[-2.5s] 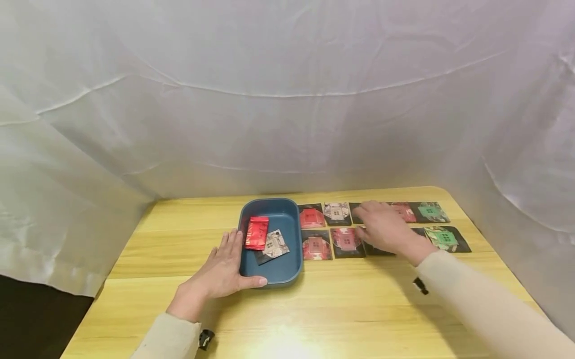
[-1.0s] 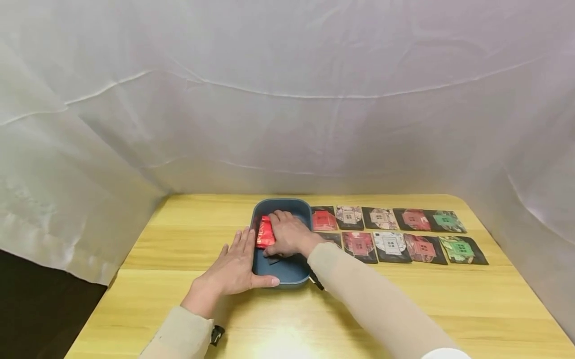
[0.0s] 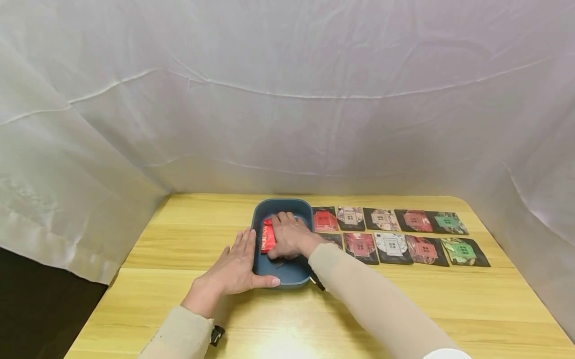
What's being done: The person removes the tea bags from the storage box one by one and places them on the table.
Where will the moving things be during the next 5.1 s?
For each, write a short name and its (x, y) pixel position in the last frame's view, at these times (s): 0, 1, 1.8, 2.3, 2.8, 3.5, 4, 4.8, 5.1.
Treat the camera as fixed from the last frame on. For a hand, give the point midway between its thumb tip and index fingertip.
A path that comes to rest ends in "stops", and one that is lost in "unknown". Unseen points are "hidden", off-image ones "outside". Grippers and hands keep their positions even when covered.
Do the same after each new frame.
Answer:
shiny red foil tea bag: (269, 236) (277, 234) (304, 240) (340, 265) (332, 288) stops
right hand: (272, 234) (278, 233) (305, 241) (339, 264) (332, 287) (331, 286) (322, 262) (288, 246) (287, 248)

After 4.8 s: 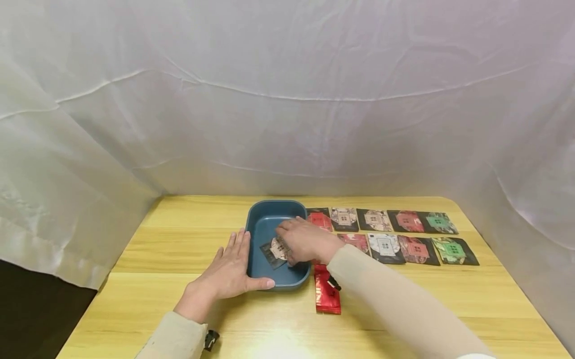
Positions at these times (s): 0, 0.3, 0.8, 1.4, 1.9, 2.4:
beige and black tea bag: (276, 252) (275, 253) (276, 254) (276, 254) (272, 239) hidden

